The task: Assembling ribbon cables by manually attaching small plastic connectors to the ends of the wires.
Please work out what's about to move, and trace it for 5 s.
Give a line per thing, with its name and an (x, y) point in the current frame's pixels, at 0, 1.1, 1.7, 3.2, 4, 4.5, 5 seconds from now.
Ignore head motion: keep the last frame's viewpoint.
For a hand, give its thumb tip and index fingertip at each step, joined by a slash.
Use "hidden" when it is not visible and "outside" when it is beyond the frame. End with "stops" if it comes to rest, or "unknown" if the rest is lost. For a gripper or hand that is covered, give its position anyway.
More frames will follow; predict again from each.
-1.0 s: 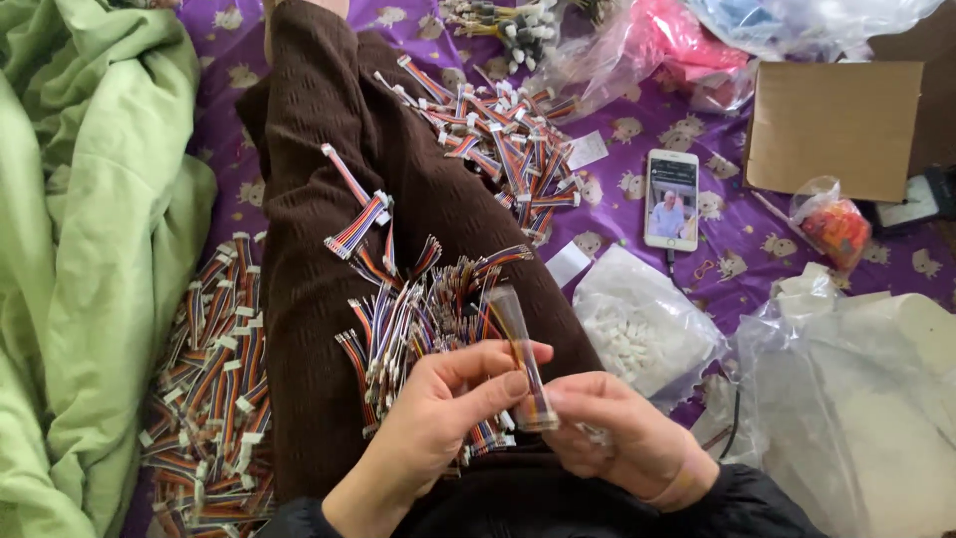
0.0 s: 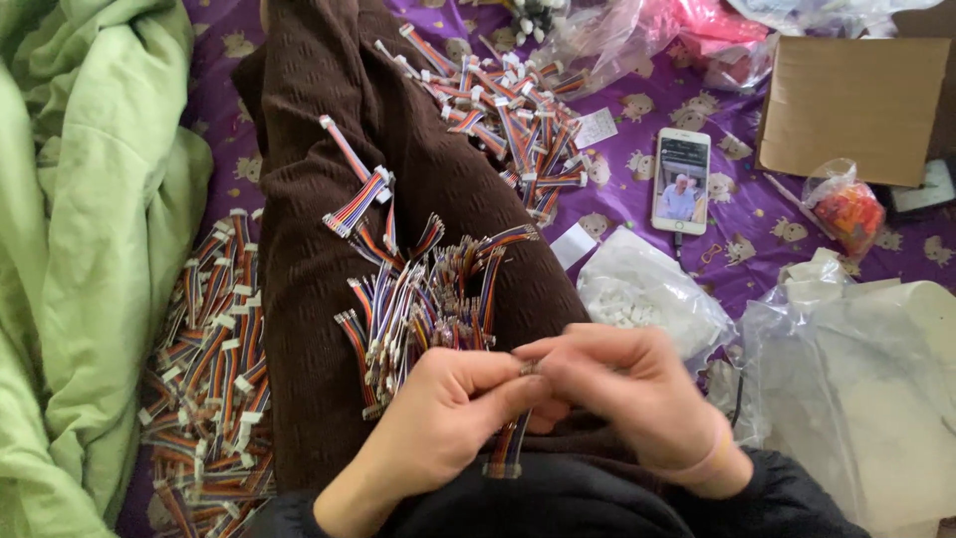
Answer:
multicolored ribbon cable: (512, 423) (520, 377) (521, 385) (513, 419) (503, 408) (509, 402) (501, 395)
small white plastic connector: hidden hidden (524, 368) (527, 406) (518, 409) (524, 391) (514, 395)
handful of white connectors: hidden hidden (572, 409) (581, 395) (577, 394) (584, 390) (569, 396)
left hand: (548, 388)/(563, 413) (528, 385)/(536, 409) (514, 404)/(532, 405) (518, 435)/(506, 463) (508, 426)/(508, 441) (515, 422)/(516, 440) (500, 402)/(483, 420)
right hand: (546, 366)/(518, 368) (533, 361)/(511, 364) (532, 375)/(498, 359) (534, 413)/(511, 404) (520, 411)/(506, 402) (525, 398)/(516, 387) (512, 398)/(503, 390)

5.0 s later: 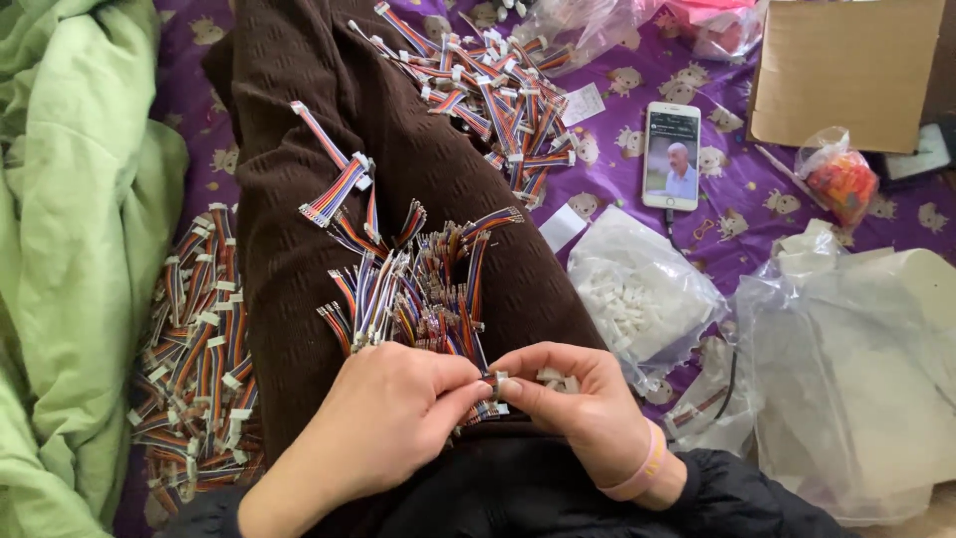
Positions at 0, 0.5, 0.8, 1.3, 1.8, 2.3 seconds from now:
multicolored ribbon cable: (485, 384) (369, 222) (393, 207) stops
multicolored ribbon cable: (476, 276) (476, 276) (484, 281) (489, 309) (470, 338) (526, 357)
small white plastic connector: (500, 383) (375, 200) (380, 175) stops
left hand: (486, 391)/(470, 409) (362, 213)/(352, 239) (446, 268)/(438, 267) (511, 339)/(517, 342) (466, 319)/(496, 305) (529, 372)/(540, 392)
right hand: (499, 386)/(490, 378) (506, 313)/(494, 315) (490, 311)/(498, 331) (523, 371)/(518, 404) (517, 381)/(481, 380) (529, 327)/(517, 343)

